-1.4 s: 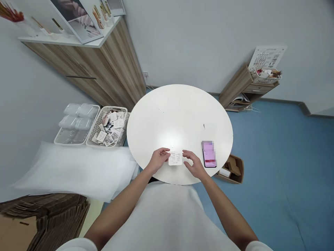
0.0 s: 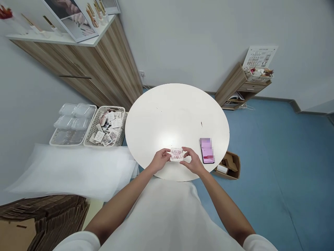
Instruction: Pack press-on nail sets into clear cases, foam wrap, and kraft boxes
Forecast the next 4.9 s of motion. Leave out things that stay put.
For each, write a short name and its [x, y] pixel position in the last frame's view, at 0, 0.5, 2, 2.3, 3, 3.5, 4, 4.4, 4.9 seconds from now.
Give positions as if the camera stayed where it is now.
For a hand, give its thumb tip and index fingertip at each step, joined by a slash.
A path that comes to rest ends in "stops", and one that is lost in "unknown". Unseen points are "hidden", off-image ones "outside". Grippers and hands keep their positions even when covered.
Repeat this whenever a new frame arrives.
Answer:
white card of pink press-on nails: [176, 155] [178, 155] [138, 136] stops
left hand: [172, 155]/[172, 152] [175, 162]/[174, 148] [135, 141]/[134, 133] [133, 140]/[133, 134] [132, 142]/[133, 135] [134, 145]/[132, 137] [125, 164]/[125, 158] [77, 156]/[74, 153] [56, 145]/[53, 143]
right hand: [182, 163]/[183, 150] [184, 163]/[183, 154] [142, 139]/[140, 135] [142, 139]/[142, 132] [142, 139]/[144, 131] [143, 145]/[145, 137] [138, 156]/[137, 155] [92, 150]/[91, 149] [66, 141]/[65, 137]

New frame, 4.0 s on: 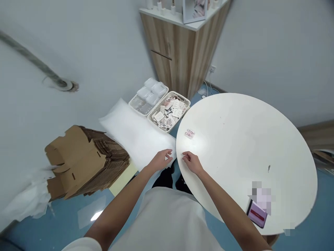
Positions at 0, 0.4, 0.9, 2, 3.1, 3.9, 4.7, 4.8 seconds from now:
clear hinged plastic case: hidden hidden [137, 107] [140, 107] [243, 191] [235, 189] [240, 199] [240, 202]
left hand: [172, 158]/[174, 151] [144, 127]/[142, 122] [133, 108]/[132, 105] [136, 105]/[129, 100] [239, 199]/[229, 189] [227, 189]/[223, 185] [236, 192]/[228, 175] [238, 194]/[231, 176]
right hand: [185, 158]/[183, 155] [155, 129]/[154, 127] [140, 108]/[140, 105] [143, 109]/[149, 107] [254, 206]/[252, 199] [248, 205]/[250, 192] [240, 222]/[244, 202] [240, 221]/[243, 203]

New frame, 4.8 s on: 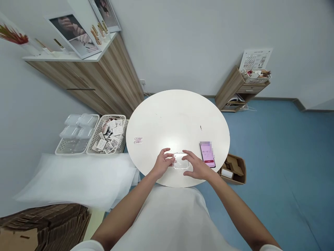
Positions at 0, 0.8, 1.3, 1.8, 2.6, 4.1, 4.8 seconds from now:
clear hinged plastic case: [181, 161] [182, 161] [182, 161] [183, 161] [182, 156] [180, 155] [178, 149]
left hand: [175, 157]/[171, 149] [183, 173]/[180, 150] [183, 173]/[181, 152] [183, 173]/[181, 152] [183, 168]/[180, 147] [176, 163]/[173, 157] [173, 156]/[173, 149]
right hand: [186, 174]/[182, 160] [185, 171]/[181, 159] [184, 172]/[183, 160] [185, 171]/[186, 160] [184, 168]/[185, 156] [187, 164]/[187, 157] [184, 155]/[184, 150]

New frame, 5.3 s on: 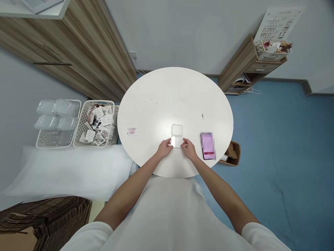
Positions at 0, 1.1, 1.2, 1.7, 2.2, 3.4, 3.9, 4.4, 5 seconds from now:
white card of pink press-on nails: [132, 131] [132, 131] [132, 131] [132, 131] [132, 131] [131, 131] [140, 138] [174, 149] [177, 142]
left hand: [172, 147]/[170, 139] [172, 150]/[170, 142] [168, 151]/[166, 143] [122, 142]/[122, 135] [128, 136]/[128, 127] [128, 137]/[128, 128] [138, 144]/[136, 132] [171, 154]/[172, 142] [174, 149]/[174, 138]
right hand: [183, 145]/[183, 139] [185, 147]/[186, 139] [184, 148]/[184, 140] [153, 148]/[151, 144] [137, 136]/[137, 126] [138, 135]/[136, 127] [146, 144]/[145, 131] [178, 154]/[178, 141] [180, 149]/[181, 138]

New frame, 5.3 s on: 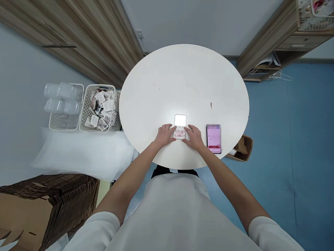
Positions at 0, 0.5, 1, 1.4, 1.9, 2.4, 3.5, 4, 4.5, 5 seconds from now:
white card of pink press-on nails: [180, 133] [179, 133] [178, 133] [173, 140] [170, 144] [173, 146] [175, 142] [182, 144] [181, 142] [165, 137]
clear hinged plastic case: [180, 128] [180, 128] [179, 130] [175, 136] [172, 138] [174, 139] [176, 141] [182, 143] [181, 142] [165, 137]
left hand: [176, 140]/[177, 128] [175, 141]/[176, 127] [172, 137]/[175, 131] [168, 139]/[169, 135] [161, 144]/[164, 136] [164, 145]/[168, 136] [168, 145]/[168, 134] [174, 149]/[175, 151] [173, 147]/[174, 150] [158, 141]/[160, 144]
right hand: [182, 140]/[184, 128] [183, 141]/[185, 128] [187, 137]/[186, 129] [181, 145]/[183, 136] [185, 133]/[180, 130] [185, 137]/[184, 132] [188, 143]/[186, 135] [190, 147]/[190, 140] [192, 147]/[193, 134] [170, 146]/[167, 135]

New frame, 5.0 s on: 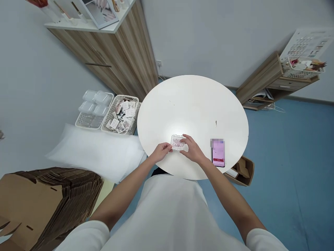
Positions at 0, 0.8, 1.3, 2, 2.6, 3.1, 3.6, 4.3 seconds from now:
white card of pink press-on nails: [178, 143] [147, 124] stops
clear hinged plastic case: [178, 143] [147, 124] stops
white foam wrap sheet: [97, 152] [97, 152] [97, 152] [97, 152] [97, 152] [97, 152] [97, 152] [80, 150]
left hand: [172, 146]/[173, 150] [145, 130]/[145, 120] [143, 128]/[143, 120] [146, 131]/[139, 118] [128, 162]/[127, 157] [112, 165]/[108, 159] [116, 160]/[105, 153] [98, 164]/[101, 163]
right hand: [182, 152]/[180, 142] [148, 130]/[148, 123] [150, 131]/[149, 124] [153, 133]/[155, 124] [149, 149]/[148, 147] [111, 161]/[112, 154] [107, 150]/[119, 139] [86, 144]/[93, 141]

